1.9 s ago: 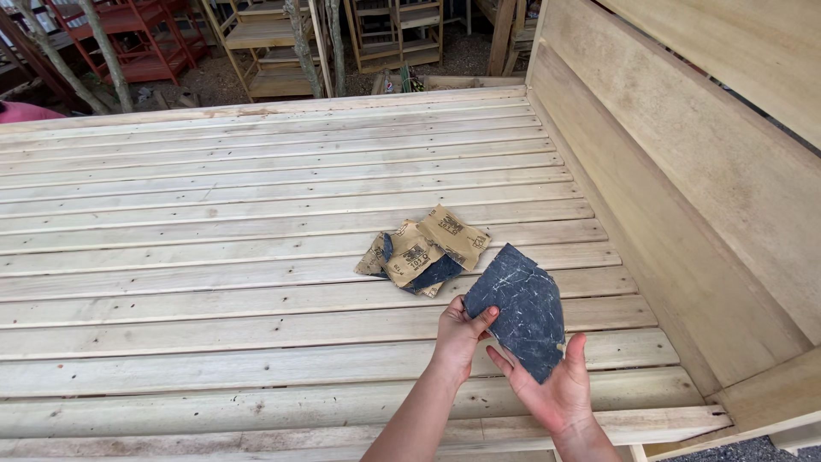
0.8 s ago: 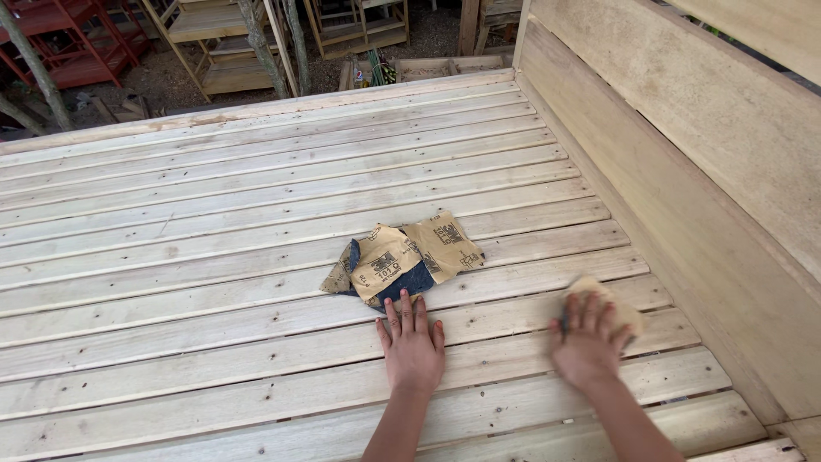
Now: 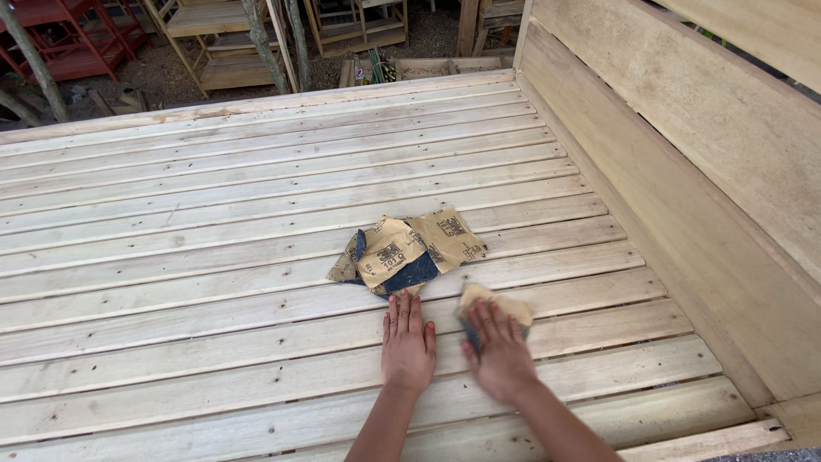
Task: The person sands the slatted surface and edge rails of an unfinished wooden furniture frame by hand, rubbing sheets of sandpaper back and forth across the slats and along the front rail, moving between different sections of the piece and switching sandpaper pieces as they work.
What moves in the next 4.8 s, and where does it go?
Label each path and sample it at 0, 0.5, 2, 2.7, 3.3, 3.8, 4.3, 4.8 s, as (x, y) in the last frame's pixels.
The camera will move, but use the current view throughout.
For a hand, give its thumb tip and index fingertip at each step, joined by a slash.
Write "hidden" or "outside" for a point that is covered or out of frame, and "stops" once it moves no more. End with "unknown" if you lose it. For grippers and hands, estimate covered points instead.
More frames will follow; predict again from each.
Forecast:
worn sandpaper sheet, dark grit with tan back: (494, 316) (534, 414) (608, 390) (640, 388) (602, 389) (501, 412) (513, 406) (605, 398)
left hand: (430, 323)/(413, 298) (464, 381)/(442, 358) (431, 408)/(416, 375) (436, 411)/(422, 373) (430, 410)/(415, 371) (432, 411)/(417, 372) stops
right hand: (466, 344)/(475, 310) (525, 461)/(505, 409) (619, 421)/(575, 368) (632, 411)/(612, 359) (607, 408)/(591, 362) (524, 438)/(497, 386) (534, 439)/(516, 388) (599, 428)/(601, 379)

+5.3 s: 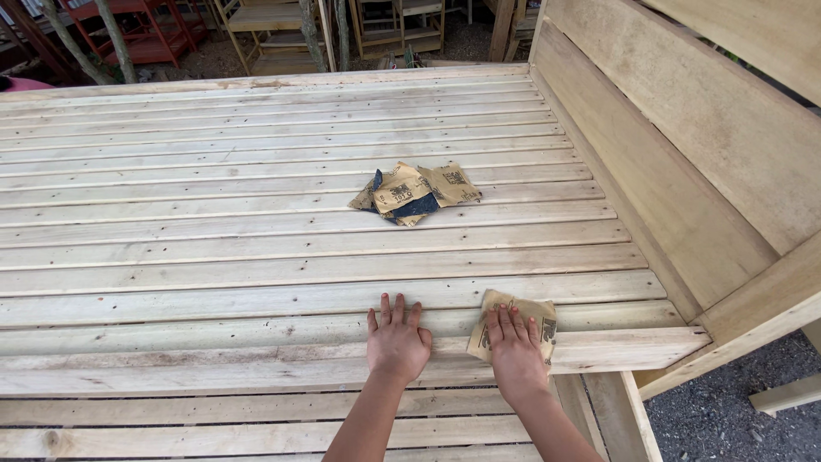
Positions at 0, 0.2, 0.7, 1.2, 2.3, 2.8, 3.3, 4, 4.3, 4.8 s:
worn sandpaper sheet, dark grit with tan back: (513, 329) (515, 342) (511, 331) (535, 346) (485, 344) (536, 335) (614, 327) (558, 346) (626, 340) (636, 329)
left hand: (421, 327)/(415, 303) (420, 327)/(414, 304) (419, 329)/(413, 303) (420, 326)/(414, 301) (417, 327)/(410, 302) (416, 328)/(409, 302) (415, 327)/(409, 304) (465, 325)/(453, 298) stops
right hand: (506, 354)/(495, 313) (508, 358)/(496, 313) (509, 360)/(499, 325) (531, 360)/(508, 315) (479, 361)/(469, 317) (543, 360)/(530, 320) (609, 358)/(611, 314) (580, 356)/(571, 318) (644, 351)/(643, 312) (643, 343)/(639, 310)

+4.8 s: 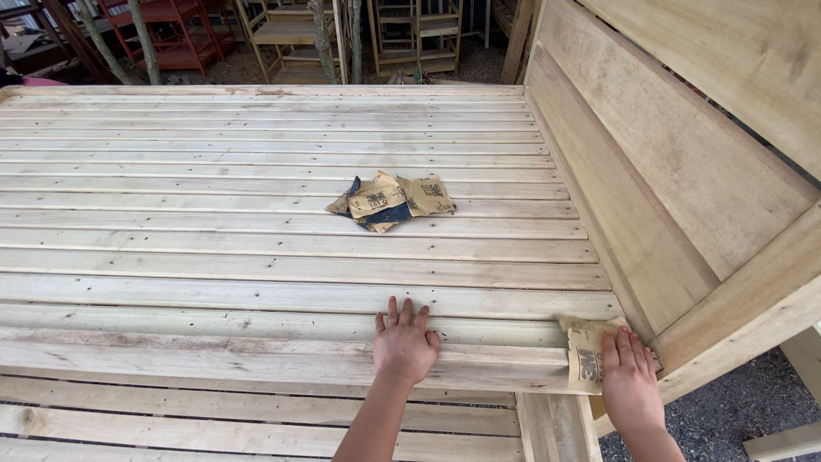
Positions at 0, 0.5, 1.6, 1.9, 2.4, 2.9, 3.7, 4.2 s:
worn sandpaper sheet, dark grit with tan back: (603, 353) (547, 340) (346, 243) (342, 240) (334, 236) stops
tan-backed P120 sandpaper sheet: (426, 196) (426, 196) (428, 202) (438, 198) (457, 235) (483, 351) (474, 363) (485, 352)
left hand: (429, 330)/(422, 305) (427, 331)/(419, 305) (331, 249)/(308, 236) (338, 247)/(314, 222) (426, 238)/(427, 236) (417, 325)/(412, 311) (415, 346)/(407, 334) (414, 348)/(407, 337)
right hand: (615, 369)/(612, 335) (584, 373)/(554, 324) (422, 249)/(426, 244) (461, 222)/(461, 214) (506, 244)/(505, 235) (511, 383)/(471, 337) (472, 383)/(462, 337) (492, 386)/(479, 342)

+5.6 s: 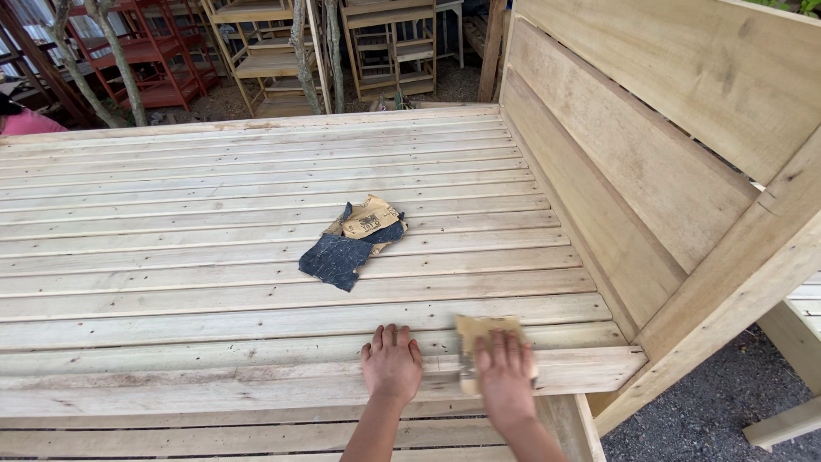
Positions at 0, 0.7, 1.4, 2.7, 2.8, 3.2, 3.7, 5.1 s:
tan-backed P120 sandpaper sheet: (494, 353) (515, 353) (539, 350) (561, 345) (535, 350) (588, 343) (595, 352) (572, 345)
right hand: (510, 382)/(486, 340) (546, 372)/(501, 339) (581, 375)/(536, 337) (581, 367)/(549, 329) (565, 369)/(542, 330) (596, 369)/(596, 336) (605, 367)/(608, 333) (579, 369)/(571, 331)

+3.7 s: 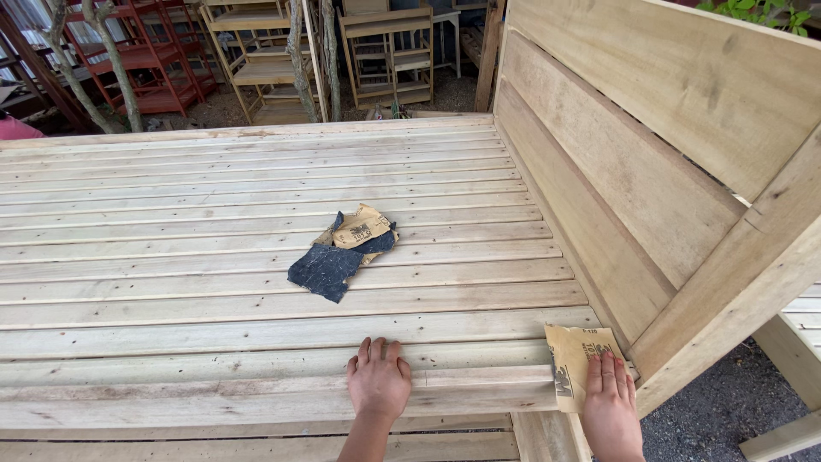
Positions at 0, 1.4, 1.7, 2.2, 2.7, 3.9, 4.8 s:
tan-backed P120 sandpaper sheet: (588, 366) (564, 359) (546, 364) (534, 365) (565, 368) (578, 368) (554, 377)
left hand: (400, 358)/(394, 343) (413, 356)/(405, 331) (412, 359)/(406, 334) (409, 361)/(404, 335) (431, 364)/(424, 336) (460, 363)/(449, 336) (459, 366)/(449, 337)
right hand: (597, 381)/(600, 347) (571, 383)/(563, 344) (548, 385)/(538, 346) (544, 387)/(525, 350) (576, 395)/(565, 355) (594, 407)/(574, 356) (554, 402)/(536, 355)

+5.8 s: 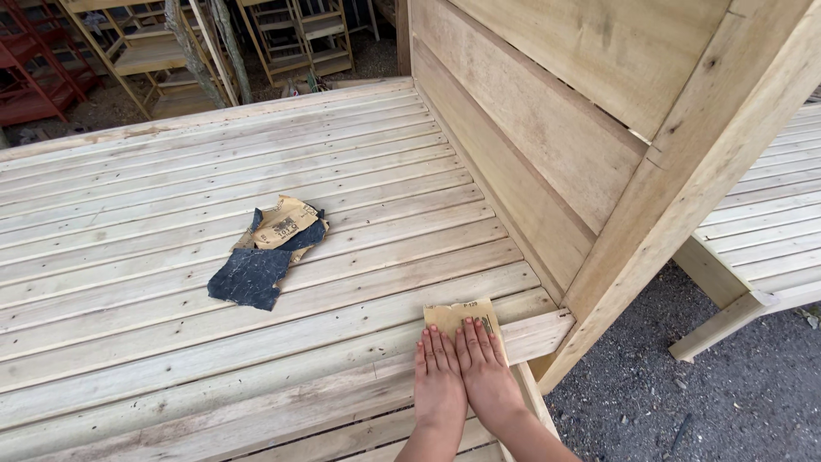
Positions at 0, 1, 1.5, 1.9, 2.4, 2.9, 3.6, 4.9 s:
tan-backed P120 sandpaper sheet: (463, 338) (410, 349) (405, 336) (404, 336) (407, 345) (416, 340) (406, 334) (422, 328)
left hand: (455, 366)/(444, 326) (397, 378)/(388, 337) (403, 365)/(387, 327) (399, 363)/(387, 330) (400, 364)/(391, 329) (419, 369)/(406, 335) (405, 365)/(394, 333) (426, 363)/(419, 325)
right hand: (469, 362)/(458, 322) (408, 370)/(397, 332) (419, 364)/(404, 324) (421, 368)/(407, 330) (417, 369)/(402, 329) (439, 372)/(419, 338) (423, 368)/(409, 335) (446, 356)/(432, 323)

